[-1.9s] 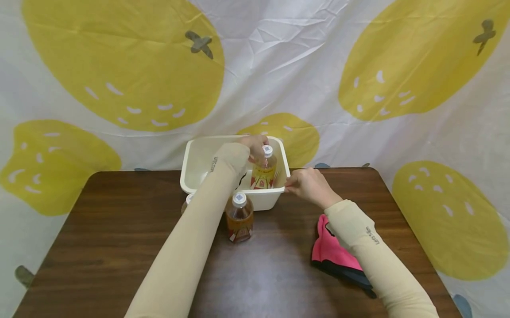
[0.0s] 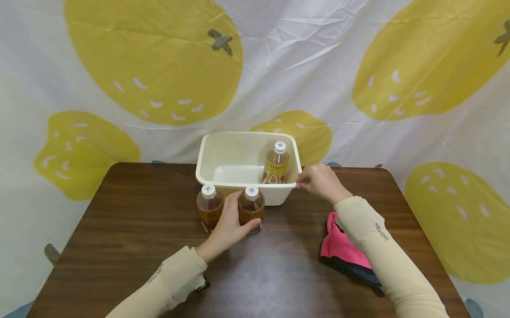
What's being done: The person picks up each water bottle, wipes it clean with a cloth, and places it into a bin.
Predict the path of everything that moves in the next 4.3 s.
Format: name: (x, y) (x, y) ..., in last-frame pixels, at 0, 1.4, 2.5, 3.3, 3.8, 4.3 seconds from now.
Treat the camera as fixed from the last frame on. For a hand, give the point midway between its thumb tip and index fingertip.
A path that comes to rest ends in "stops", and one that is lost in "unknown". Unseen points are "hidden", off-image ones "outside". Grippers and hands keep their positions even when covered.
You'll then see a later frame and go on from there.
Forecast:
pink and black cloth: (346, 253) (346, 253) (350, 248) (341, 253) (300, 235) (271, 222)
right hand: (297, 183) (334, 213) (334, 237) (333, 235) (304, 215) (276, 204)

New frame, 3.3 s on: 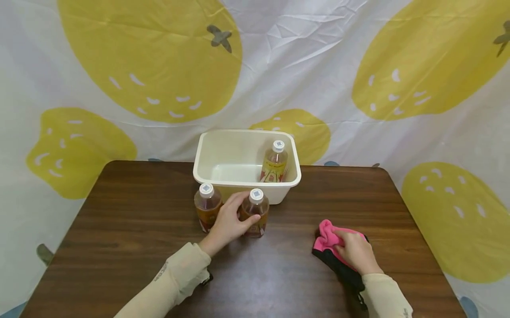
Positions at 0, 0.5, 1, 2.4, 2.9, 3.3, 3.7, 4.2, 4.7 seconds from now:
pink and black cloth: (339, 253) (299, 235) (270, 222) (267, 245) (267, 220) (266, 226) (267, 247) (272, 228) (267, 234)
right hand: (331, 234) (303, 215) (275, 204) (274, 224) (271, 202) (276, 210) (274, 228) (274, 209) (276, 216)

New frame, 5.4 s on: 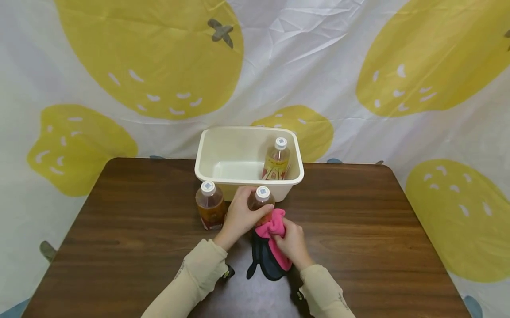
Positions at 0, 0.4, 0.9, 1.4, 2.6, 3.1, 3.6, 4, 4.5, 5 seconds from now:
pink and black cloth: (272, 246) (276, 247) (280, 227) (277, 222) (272, 225) (268, 228) (269, 250) (272, 225) (271, 233) (269, 248)
right hand: (275, 225) (280, 227) (283, 208) (278, 204) (276, 205) (279, 210) (277, 229) (276, 208) (281, 215) (277, 226)

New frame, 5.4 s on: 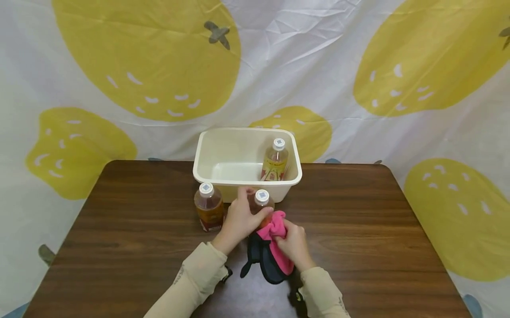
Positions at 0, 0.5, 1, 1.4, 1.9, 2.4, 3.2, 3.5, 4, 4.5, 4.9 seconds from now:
pink and black cloth: (270, 248) (278, 241) (276, 222) (274, 221) (273, 233) (271, 246) (273, 229) (271, 247) (275, 222) (271, 237) (274, 246)
right hand: (277, 227) (284, 222) (276, 205) (275, 205) (279, 216) (277, 226) (278, 213) (277, 227) (275, 204) (281, 220) (280, 226)

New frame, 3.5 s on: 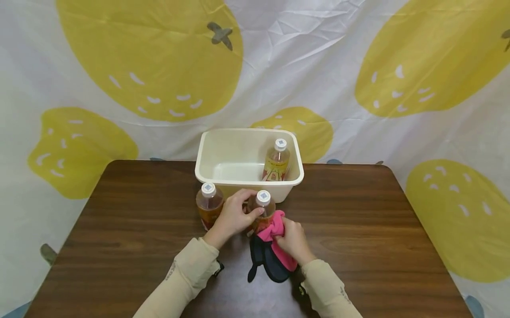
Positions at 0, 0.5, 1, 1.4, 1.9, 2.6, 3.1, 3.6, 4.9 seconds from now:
pink and black cloth: (273, 247) (277, 222) (273, 237) (276, 246) (279, 247) (280, 224) (277, 226) (276, 248) (276, 250)
right hand: (279, 227) (277, 204) (283, 220) (281, 226) (281, 227) (281, 207) (281, 210) (281, 228) (281, 231)

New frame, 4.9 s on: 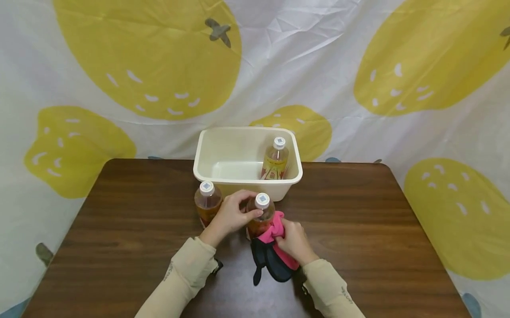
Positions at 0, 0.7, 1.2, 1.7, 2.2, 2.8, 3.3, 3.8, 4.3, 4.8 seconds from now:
pink and black cloth: (275, 248) (275, 222) (277, 239) (279, 244) (274, 226) (325, 242) (330, 253) (330, 247) (329, 241) (329, 240)
right hand: (280, 229) (278, 207) (284, 221) (281, 224) (278, 210) (324, 223) (329, 232) (318, 226) stops

